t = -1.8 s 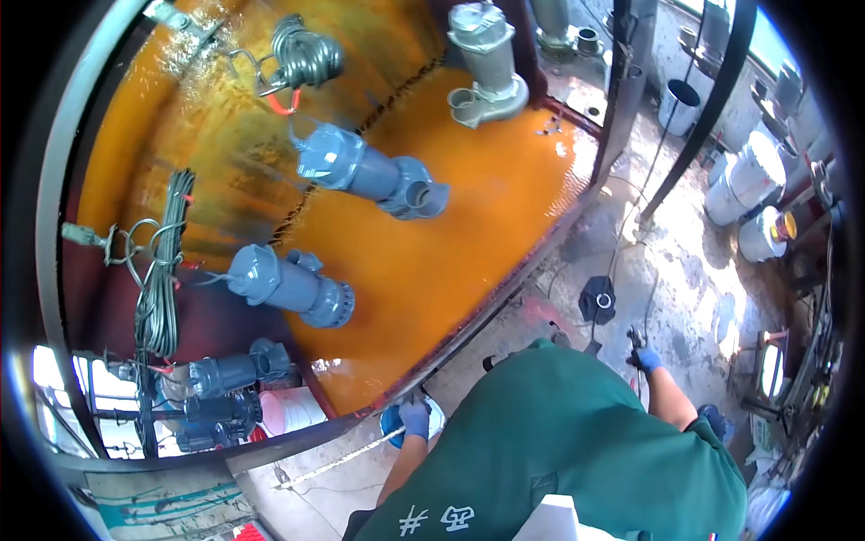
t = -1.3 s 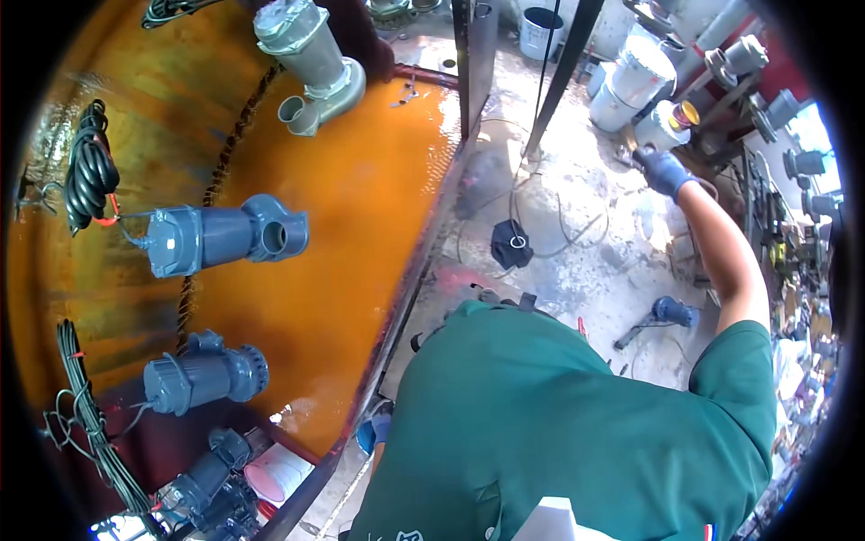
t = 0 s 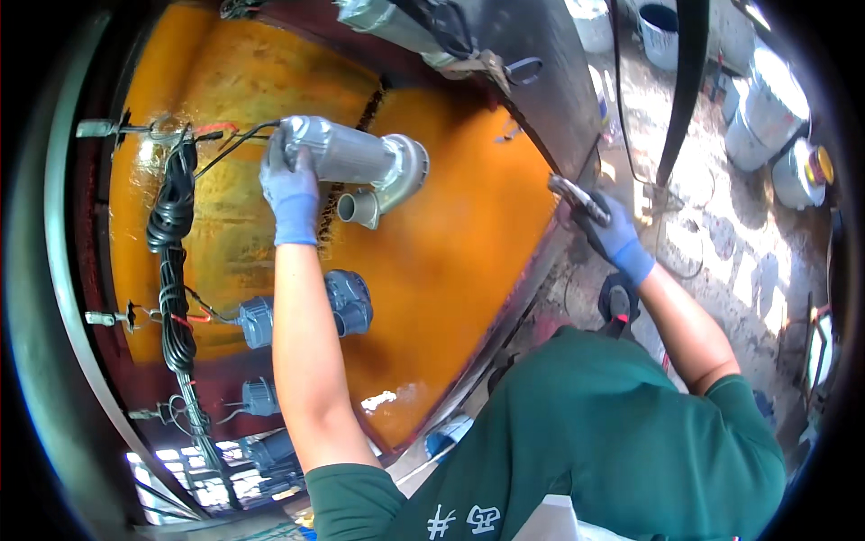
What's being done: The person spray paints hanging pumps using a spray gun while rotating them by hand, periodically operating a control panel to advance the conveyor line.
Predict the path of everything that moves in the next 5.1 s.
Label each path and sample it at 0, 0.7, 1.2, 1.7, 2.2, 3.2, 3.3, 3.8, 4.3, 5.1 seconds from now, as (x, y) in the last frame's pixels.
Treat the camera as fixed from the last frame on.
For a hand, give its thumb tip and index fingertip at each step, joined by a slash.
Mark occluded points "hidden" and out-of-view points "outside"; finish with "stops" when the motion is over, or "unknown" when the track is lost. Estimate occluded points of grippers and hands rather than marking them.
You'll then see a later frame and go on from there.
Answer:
metal spray gun: (578, 200) (559, 200) (568, 187) (574, 217) (583, 189) (572, 188) (566, 204) (567, 206) (566, 231) (581, 227)
submersible pump with coiled cable: (354, 160) (352, 158) (348, 168) (351, 171) (348, 178) (329, 169) (332, 169) (333, 185) (306, 192) (335, 167)
left hand: (304, 148)/(283, 128) (300, 157)/(285, 142) (282, 183)/(270, 177) (260, 178)/(254, 181) (264, 153)/(261, 162) (246, 157)/(254, 149) (247, 156)/(256, 148) (234, 163)/(250, 168) (232, 202)/(237, 182) (291, 176)/(293, 129)
right hand: (573, 216)/(578, 208) (561, 205)/(571, 202) (566, 211)/(573, 206) (579, 219)/(583, 216) (582, 206)/(590, 205) (571, 202)/(571, 208) (572, 206)/(573, 211) (572, 215)/(573, 217) (564, 239)/(561, 245) (583, 237)/(581, 238)

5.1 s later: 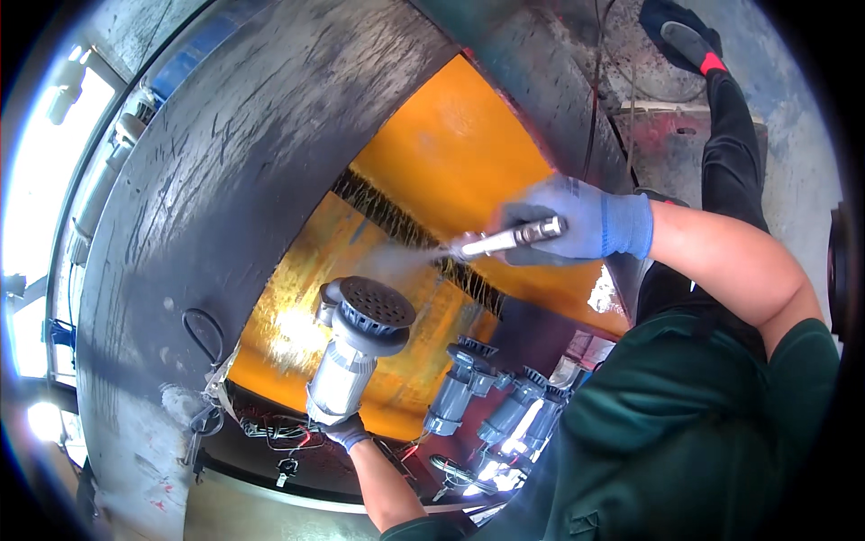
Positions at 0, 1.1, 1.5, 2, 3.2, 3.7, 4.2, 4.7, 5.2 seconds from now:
metal spray gun: (507, 239) (437, 353) (446, 320) (433, 300) (488, 321) (492, 330) (461, 335) (419, 396) (343, 405)
submersible pump with coiled cable: (354, 349) (374, 331) (385, 342) (393, 350) (374, 344) (371, 346) (387, 335) (385, 342) (367, 338)
left hand: (349, 389)/(316, 381) (338, 392)/(339, 378) (351, 395)/(349, 384) (361, 400)/(359, 389) (322, 390)/(327, 371) (333, 402)/(334, 385) (353, 407)/(356, 396) (354, 390)/(364, 383) (347, 375)/(352, 368)
right hand: (517, 270)/(524, 247) (449, 350)/(442, 326) (451, 332)/(463, 310) (439, 322)/(450, 299) (494, 327)/(501, 303) (502, 335)/(504, 314) (468, 338)/(473, 319) (428, 405)/(420, 391) (365, 416)/(357, 406)

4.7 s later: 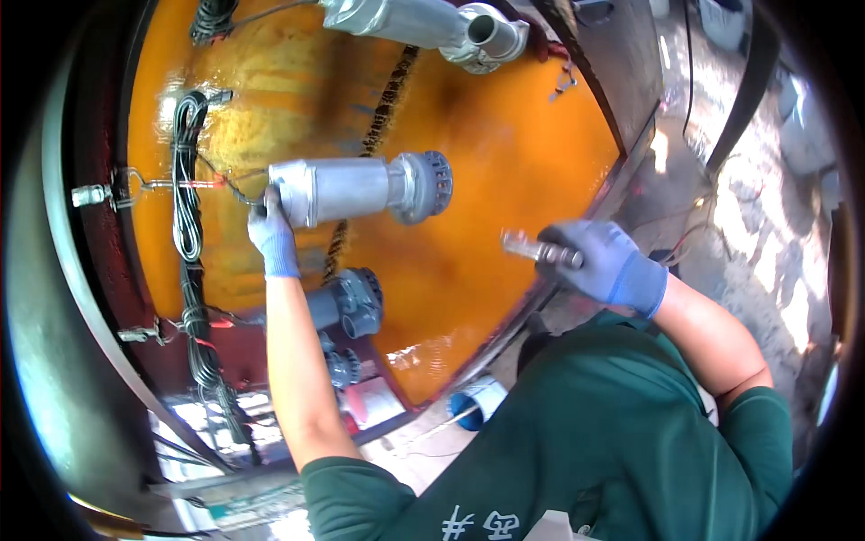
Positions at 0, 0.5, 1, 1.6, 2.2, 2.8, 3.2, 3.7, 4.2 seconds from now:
metal spray gun: (541, 250) (537, 173) (436, 154) (402, 179) (547, 157) (435, 147) (476, 130) (481, 141) (439, 148)
submersible pump with coiled cable: (359, 189) (364, 166) (356, 169) (336, 196) (339, 178) (334, 183) (334, 185) (330, 184) (329, 176)
left hand: (268, 187)/(274, 195) (286, 167)/(286, 170) (277, 172)/(279, 167) (255, 182)/(256, 179) (283, 159)/(260, 168) (282, 155)/(257, 174) (279, 164)/(262, 169) (267, 171)/(247, 176) (269, 177)/(255, 164)
right hand: (546, 264)/(554, 247) (543, 206)/(548, 192) (451, 182)/(456, 160) (412, 194)/(428, 174) (557, 185)/(558, 166) (455, 185)/(453, 146) (488, 159)/(497, 131) (491, 160)/(504, 140) (446, 162)/(456, 140)

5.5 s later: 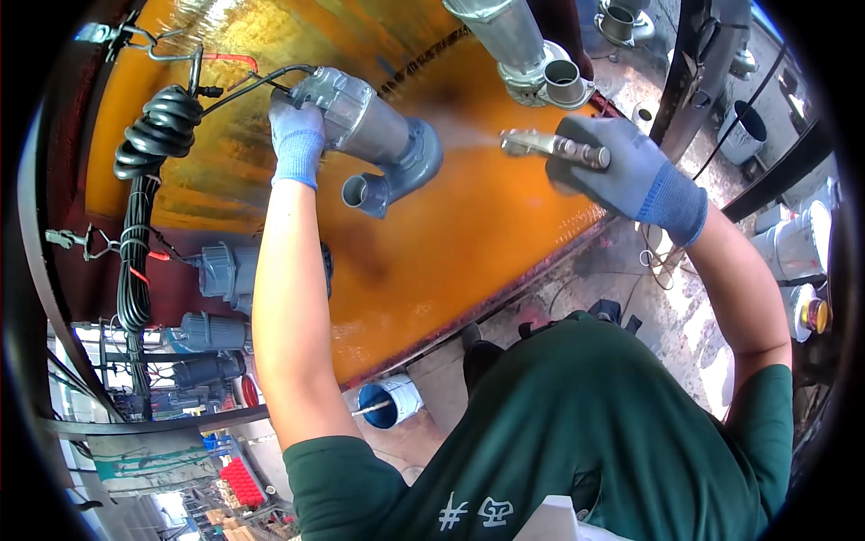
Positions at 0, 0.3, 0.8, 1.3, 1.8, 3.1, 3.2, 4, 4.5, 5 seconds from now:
metal spray gun: (553, 147) (537, 155) (540, 133) (530, 125) (546, 115) (363, 51) (406, 55) (506, 310) (535, 313) (503, 346)
submersible pump with coiled cable: (369, 133) (369, 134) (366, 147) (370, 164) (350, 159) (360, 165) (363, 164) (328, 185) (345, 182) (348, 182)
left hand: (302, 102)/(284, 88) (305, 106)/(300, 86) (287, 132)/(279, 120) (280, 144)/(275, 138) (265, 154)/(263, 132) (300, 122)/(302, 114) (294, 128)/(296, 116) (235, 21)/outside (244, 12)/outside (240, 5)/outside
right hand: (550, 182)/(562, 166) (541, 182)/(556, 163) (542, 159)/(558, 154) (538, 145)/(538, 121) (547, 138)/(554, 129) (375, 74)/(413, 53) (404, 87)/(426, 72) (502, 336)/(505, 315) (514, 351)/(517, 331) (498, 366)/(509, 358)

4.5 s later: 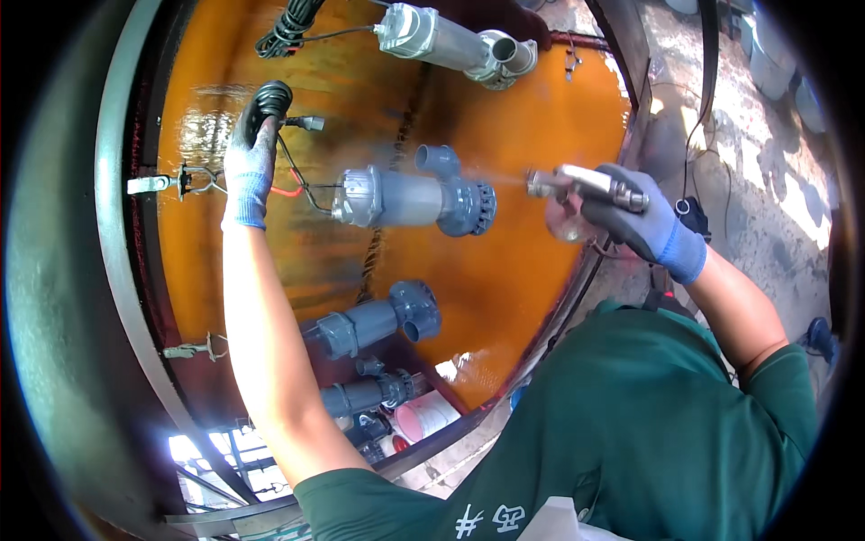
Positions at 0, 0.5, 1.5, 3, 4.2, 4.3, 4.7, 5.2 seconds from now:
metal spray gun: (581, 189) (581, 235) (595, 220) (577, 209) (575, 172) (576, 164) (577, 178) (585, 157)
left hand: (272, 117)/(263, 100) (264, 115)/(263, 105) (253, 123)/(251, 116) (241, 212)/(237, 204) (239, 253)/(238, 252) (238, 256)/(238, 259) (236, 266)/(235, 274) (239, 263)/(241, 262)
right hand: (584, 224)/(579, 212) (586, 251)/(592, 242) (599, 233)/(601, 228) (585, 218)/(586, 211) (577, 183)/(576, 189) (576, 173)/(575, 178) (579, 184)/(579, 189) (589, 173)/(588, 174)

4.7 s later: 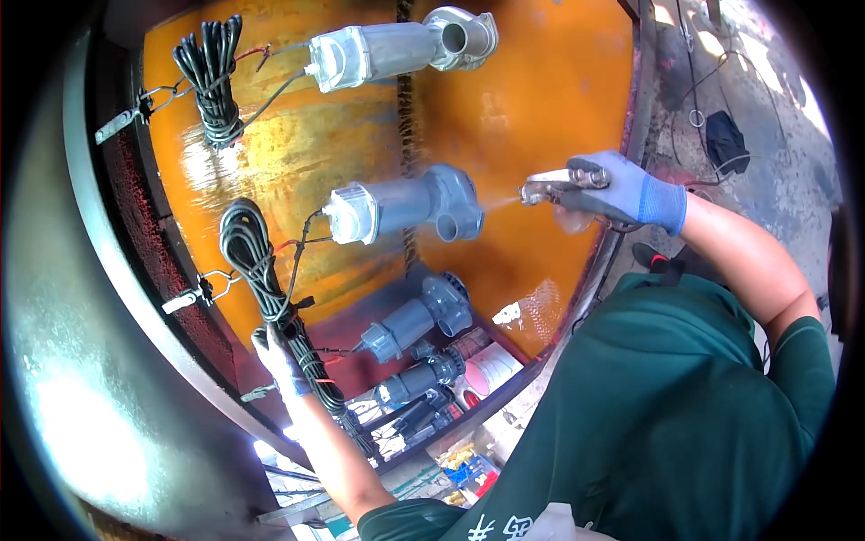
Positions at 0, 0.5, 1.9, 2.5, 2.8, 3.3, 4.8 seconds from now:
metal spray gun: (562, 185) (562, 176) (574, 175) (567, 168) (554, 151) (567, 173) (568, 173)
left hand: (269, 322)/(271, 326) (271, 319)/(273, 316) (250, 320)/(248, 301) (265, 340)/(267, 327) (273, 344)/(275, 333) (277, 349)/(276, 343) (287, 330)/(287, 332)
right hand: (564, 197)/(569, 195) (566, 202)/(569, 193) (577, 190)/(580, 188) (580, 191)/(587, 182) (560, 173)/(568, 166) (575, 188)/(582, 183) (581, 193)/(589, 172)

